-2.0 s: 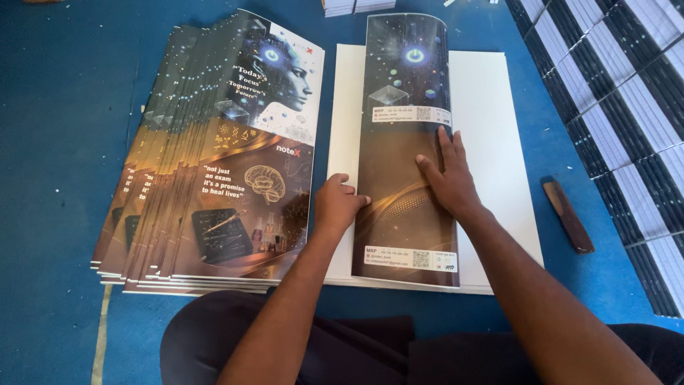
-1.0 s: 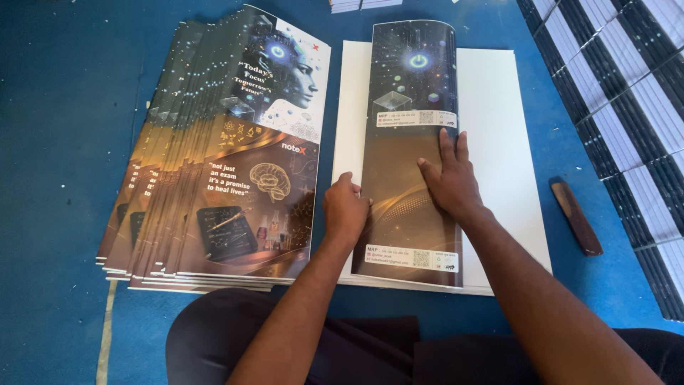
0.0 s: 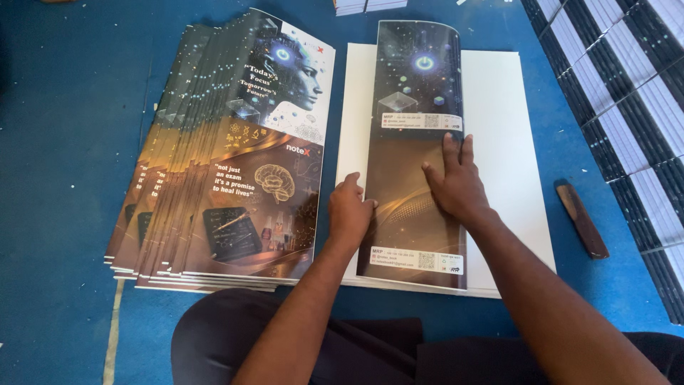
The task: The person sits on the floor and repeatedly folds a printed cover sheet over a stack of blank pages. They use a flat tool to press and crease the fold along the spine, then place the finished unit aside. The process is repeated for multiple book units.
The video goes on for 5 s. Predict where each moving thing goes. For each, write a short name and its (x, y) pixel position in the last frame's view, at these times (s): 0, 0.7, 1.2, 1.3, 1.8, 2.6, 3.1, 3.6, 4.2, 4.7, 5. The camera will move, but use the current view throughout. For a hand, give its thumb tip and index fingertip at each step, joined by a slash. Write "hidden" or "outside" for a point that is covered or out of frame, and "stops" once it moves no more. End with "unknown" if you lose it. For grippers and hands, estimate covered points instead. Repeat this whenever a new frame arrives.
flat dark brown creasing tool: (582, 220) (582, 220) (582, 220) (582, 220) (582, 220) (582, 220) (582, 220) (582, 220) (581, 219) (579, 218) (558, 176)
left hand: (374, 204)/(359, 175) (372, 204)/(357, 175) (371, 205)/(370, 177) (369, 204)/(376, 185) (386, 192)/(384, 178) (395, 192)/(399, 160) (397, 188)/(407, 144) (408, 190)/(404, 147) stops
right hand: (426, 167)/(450, 135) (422, 167)/(447, 135) (421, 168)/(445, 137) (421, 169)/(445, 137) (420, 170)/(443, 138) (421, 172)/(442, 143) (419, 174)/(439, 147) (423, 179)/(439, 150) (539, 195)/(550, 178) (561, 214)/(578, 211) (546, 188)/(555, 180)

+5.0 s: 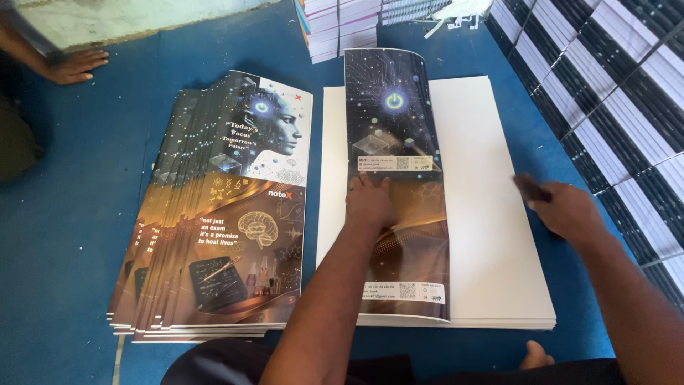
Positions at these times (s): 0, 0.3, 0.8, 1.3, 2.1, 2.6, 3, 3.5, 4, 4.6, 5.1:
flat dark brown creasing tool: (537, 195) (460, 196) (429, 214) (430, 199) (427, 158) (426, 139) (424, 118) (424, 99) (419, 88) (419, 108) (419, 144)
right hand: (531, 206)/(540, 197) (468, 201)/(454, 176) (440, 220)/(421, 196) (444, 203)/(427, 186) (441, 165)/(428, 148) (440, 148)/(429, 129) (439, 127)/(431, 108) (434, 112)/(432, 91) (428, 100)/(428, 79) (431, 115)/(423, 101) (433, 151)/(423, 133)

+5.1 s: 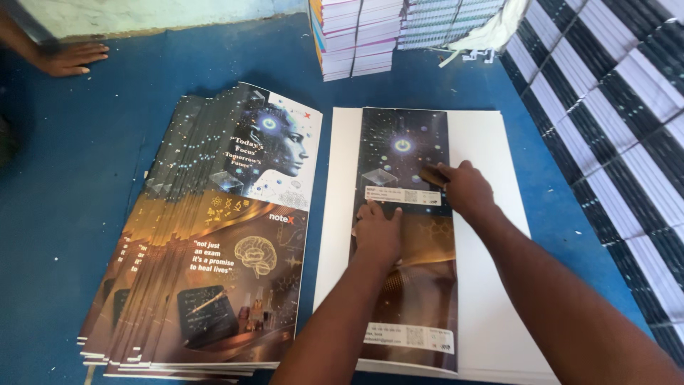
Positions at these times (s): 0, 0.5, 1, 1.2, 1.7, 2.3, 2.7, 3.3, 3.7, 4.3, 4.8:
flat dark brown creasing tool: (437, 178) (439, 203) (440, 235) (440, 235) (445, 213) (443, 244) (444, 268) (446, 321) (452, 346) (546, 277) (586, 245)
right hand: (447, 183)/(438, 163) (446, 211)/(437, 191) (454, 243)/(441, 221) (449, 261)/(443, 224) (459, 220)/(450, 202) (458, 248)/(452, 241) (458, 276)/(452, 261) (464, 330)/(451, 312) (471, 353)/(453, 333) (547, 274)/(550, 256) (574, 245)/(596, 244)

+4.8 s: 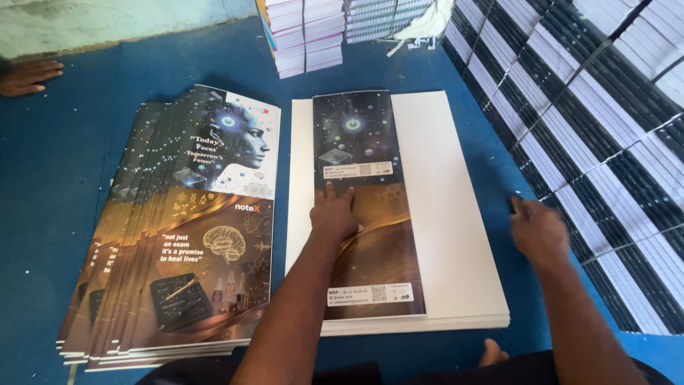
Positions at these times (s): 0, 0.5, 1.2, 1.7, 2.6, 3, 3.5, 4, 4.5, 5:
printed cover sheet with blank pages: (361, 194) (361, 192) (342, 196) (326, 180) (247, 186) (228, 198) (222, 205) stops
printed cover sheet with blank pages: (436, 197) (436, 197) (436, 197) (436, 197) (436, 197) (436, 197) (436, 197) (436, 197) (387, 211) (384, 209)
flat dark brown creasing tool: (519, 209) (532, 248) stops
left hand: (362, 231)/(353, 186) (353, 218)/(347, 190) (391, 210)/(370, 180) (345, 194)/(330, 162) (222, 193)/(207, 165) (185, 213)/(186, 173) (194, 236)/(182, 210) (230, 225)/(237, 214) (281, 244)/(273, 233) (286, 245)/(277, 232)
right hand: (506, 208)/(526, 205) (407, 249)/(414, 233) (404, 248)/(393, 229) (402, 263)/(406, 237) (401, 265)/(405, 239) (411, 260)/(407, 238) (448, 252)/(475, 231) (449, 254)/(494, 234) (479, 225)/(490, 214) (480, 222)/(485, 209)

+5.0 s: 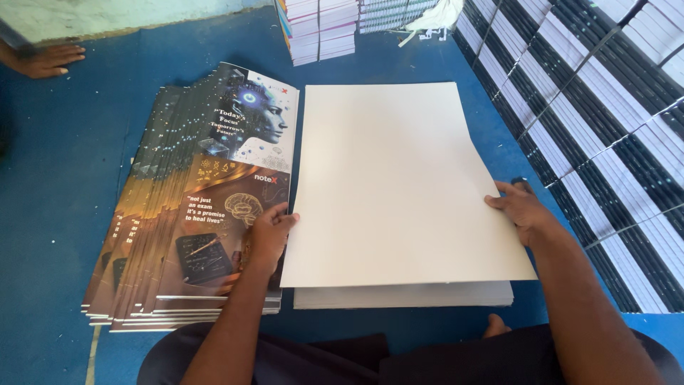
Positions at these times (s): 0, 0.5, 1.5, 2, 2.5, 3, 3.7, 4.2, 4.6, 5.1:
printed cover sheet with blank pages: (393, 182) (405, 185) (418, 183) (410, 185) (421, 183) (418, 179) (410, 177) (403, 176) (401, 175) (397, 179)
left hand: (298, 216)/(289, 205) (311, 220)/(305, 202) (346, 215)/(340, 190) (345, 215)/(341, 190) (352, 214)/(346, 190) (356, 215)/(350, 202) (359, 200)/(350, 191) (366, 199)/(358, 206) (363, 202)/(355, 205) (358, 204)/(346, 201)
right hand: (485, 197)/(490, 187) (501, 184)/(500, 186) (490, 160)/(487, 162) (462, 167)/(461, 149) (437, 183)/(458, 145) (405, 193)/(427, 154) (387, 199)/(407, 160) (384, 194)/(401, 160) (413, 176)/(430, 149) (402, 182)/(421, 152)

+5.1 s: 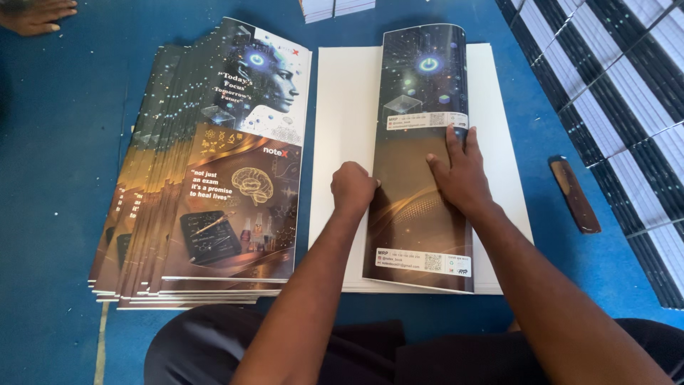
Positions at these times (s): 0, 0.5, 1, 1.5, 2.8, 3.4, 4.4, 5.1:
left hand: (379, 182)/(366, 178) (370, 183)/(364, 175) (364, 182)/(363, 175) (365, 180)/(364, 173) (368, 184)/(364, 173) (390, 174)/(385, 166) (399, 176)/(393, 159) (396, 193)/(391, 162)
right hand: (429, 159)/(452, 125) (425, 159)/(445, 127) (423, 159)/(444, 126) (422, 161)/(443, 128) (422, 160)/(444, 128) (420, 163)/(440, 131) (417, 171)/(437, 144) (520, 169)/(531, 148)

